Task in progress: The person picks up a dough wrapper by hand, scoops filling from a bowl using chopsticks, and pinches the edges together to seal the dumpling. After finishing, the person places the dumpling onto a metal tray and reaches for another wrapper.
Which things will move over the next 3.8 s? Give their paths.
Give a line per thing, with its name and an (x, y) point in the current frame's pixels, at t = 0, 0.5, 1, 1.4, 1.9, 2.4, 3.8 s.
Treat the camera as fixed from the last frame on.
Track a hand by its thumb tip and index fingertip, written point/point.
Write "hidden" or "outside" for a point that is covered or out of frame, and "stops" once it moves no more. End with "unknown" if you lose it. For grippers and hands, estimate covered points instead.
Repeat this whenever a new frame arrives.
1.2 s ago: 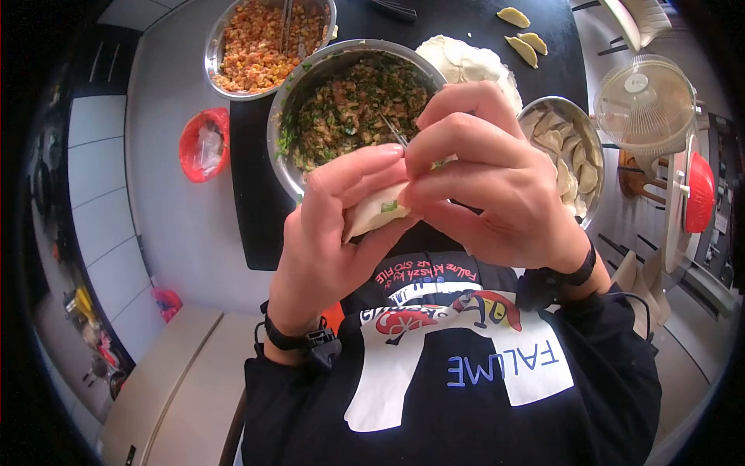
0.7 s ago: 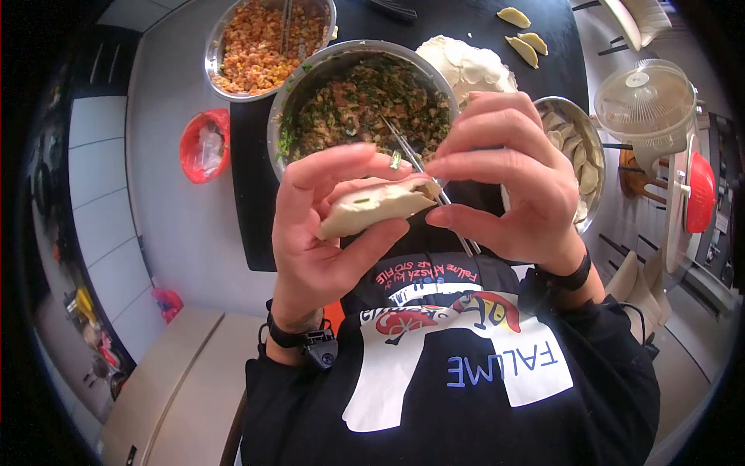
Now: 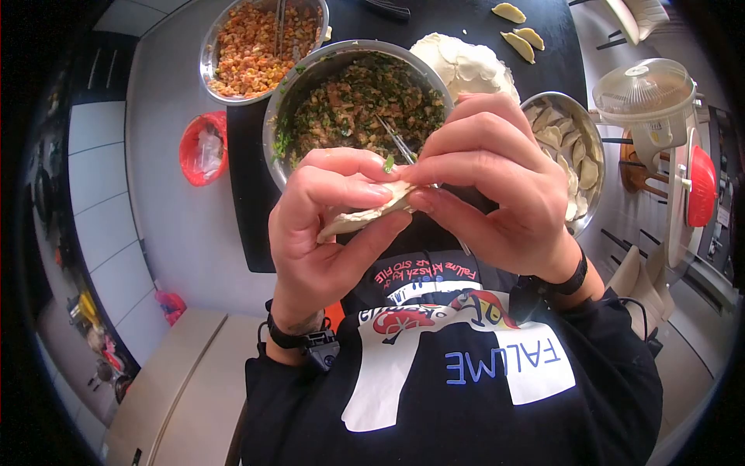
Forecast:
pale filled dumpling: (370, 211) (357, 175) (360, 177) (353, 168) (355, 164) (360, 162) (376, 155)
left hand: (406, 222)/(377, 194) (381, 182)/(360, 163) (386, 182)/(369, 165) (373, 173)/(357, 158) (378, 168)/(358, 155) (382, 166)/(365, 150) (310, 123)/(373, 98)
right hand: (427, 198)/(423, 171) (410, 180)/(407, 147) (408, 173)/(408, 157) (407, 172)/(411, 153) (409, 164)/(413, 155) (407, 159)/(407, 148) (381, 169)/(362, 114)

